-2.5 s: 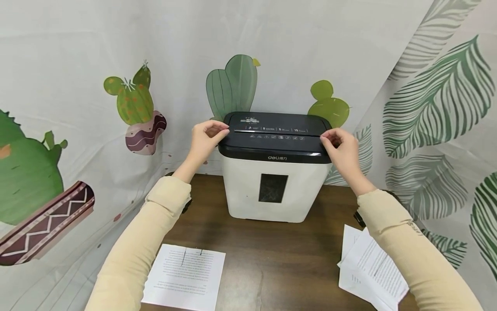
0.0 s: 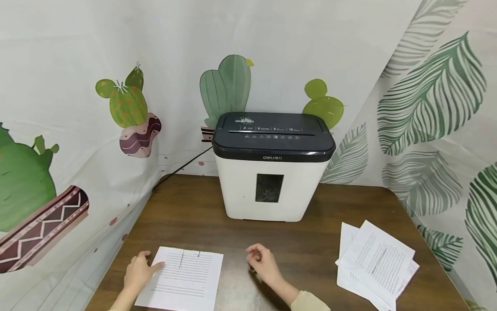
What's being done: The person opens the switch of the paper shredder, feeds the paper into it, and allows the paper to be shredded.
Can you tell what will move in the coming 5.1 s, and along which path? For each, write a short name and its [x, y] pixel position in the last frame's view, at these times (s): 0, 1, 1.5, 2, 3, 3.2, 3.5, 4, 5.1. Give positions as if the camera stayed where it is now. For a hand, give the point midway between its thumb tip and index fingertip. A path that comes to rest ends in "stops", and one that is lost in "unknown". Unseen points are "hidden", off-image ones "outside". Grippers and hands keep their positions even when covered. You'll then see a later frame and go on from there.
printed sheet with two short black marks: [181, 279] [183, 277] [190, 274] [209, 264] [240, 250] [244, 246] [250, 240] [257, 228] [268, 200]
left hand: [157, 260] [162, 263] [167, 260] [183, 250] [210, 242] [213, 241] [220, 242] [225, 230] [229, 201]
right hand: [249, 256] [246, 270] [251, 265] [256, 256] [265, 248] [269, 244] [275, 240] [287, 230] [302, 202]

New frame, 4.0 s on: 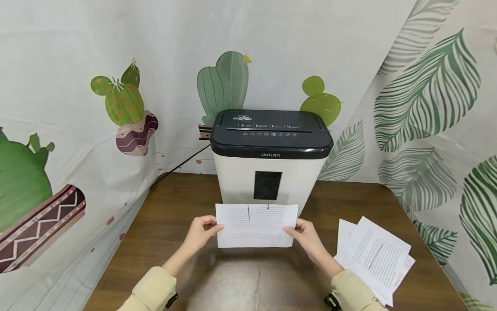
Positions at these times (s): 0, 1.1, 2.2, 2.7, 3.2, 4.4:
printed sheet with two short black marks: [256, 225] [267, 197] [272, 144] [274, 111] [275, 104] [273, 110]
left hand: [224, 228] [228, 198] [228, 142] [228, 112] [231, 102] [230, 106]
right hand: [285, 227] [300, 199] [315, 150] [322, 117] [320, 110] [317, 113]

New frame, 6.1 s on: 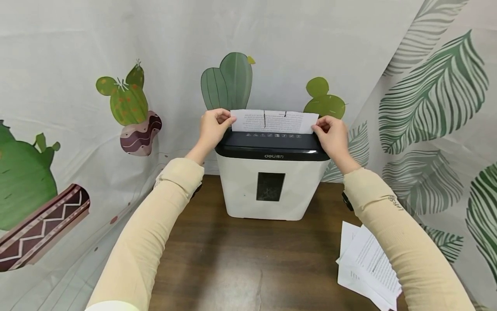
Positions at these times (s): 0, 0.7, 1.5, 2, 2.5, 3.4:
left hand: [236, 118] [241, 121] [240, 122] [240, 126] [242, 132] [275, 192]
right hand: [316, 125] [316, 126] [316, 127] [321, 132] [329, 139] [365, 172]

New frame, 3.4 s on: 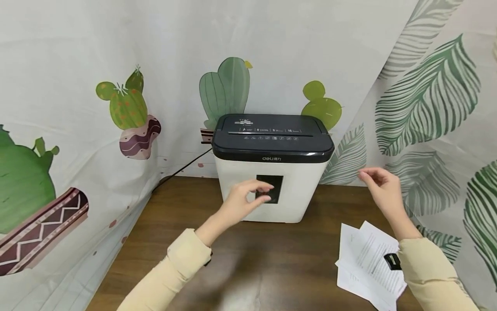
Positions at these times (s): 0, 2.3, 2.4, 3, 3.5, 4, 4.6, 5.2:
printed sheet with a long black line: [376, 257] hidden hidden [353, 246] [338, 245] [322, 248] [309, 250] [295, 243]
left hand: [273, 193] [305, 246] [304, 244] [306, 232] [307, 221] [308, 224] [294, 237] [278, 233]

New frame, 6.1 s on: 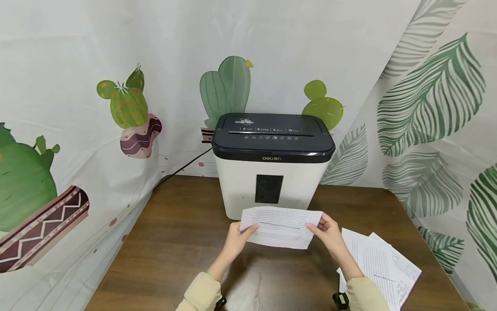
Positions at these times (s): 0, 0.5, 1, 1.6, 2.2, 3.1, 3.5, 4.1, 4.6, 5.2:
printed sheet with a long black line: [280, 227] [277, 222] [276, 215] [271, 202] [271, 193] [272, 177] [273, 163] [274, 134] [275, 111] [275, 111]
left hand: [261, 225] [259, 223] [255, 214] [250, 199] [248, 192] [246, 173] [239, 158] [236, 130] [237, 107] [240, 106]
right hand: [309, 221] [304, 221] [304, 212] [303, 198] [305, 191] [317, 180] [321, 168] [325, 141] [326, 120] [320, 116]

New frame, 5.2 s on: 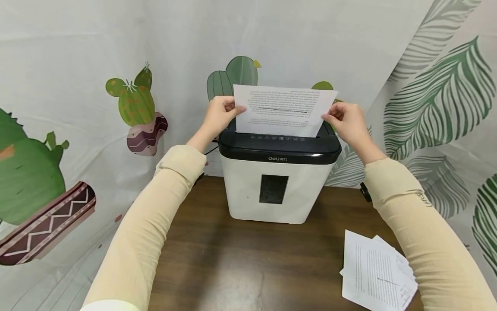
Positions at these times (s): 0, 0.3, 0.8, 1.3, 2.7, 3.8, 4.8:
printed sheet with a long black line: [282, 111] [280, 118] [279, 120] [279, 123] [278, 133] hidden hidden
left hand: [248, 106] [249, 110] [251, 110] [251, 114] [251, 122] [252, 127] [264, 144]
right hand: [327, 117] [325, 123] [322, 118] [323, 120] [317, 127] [315, 133] [328, 150]

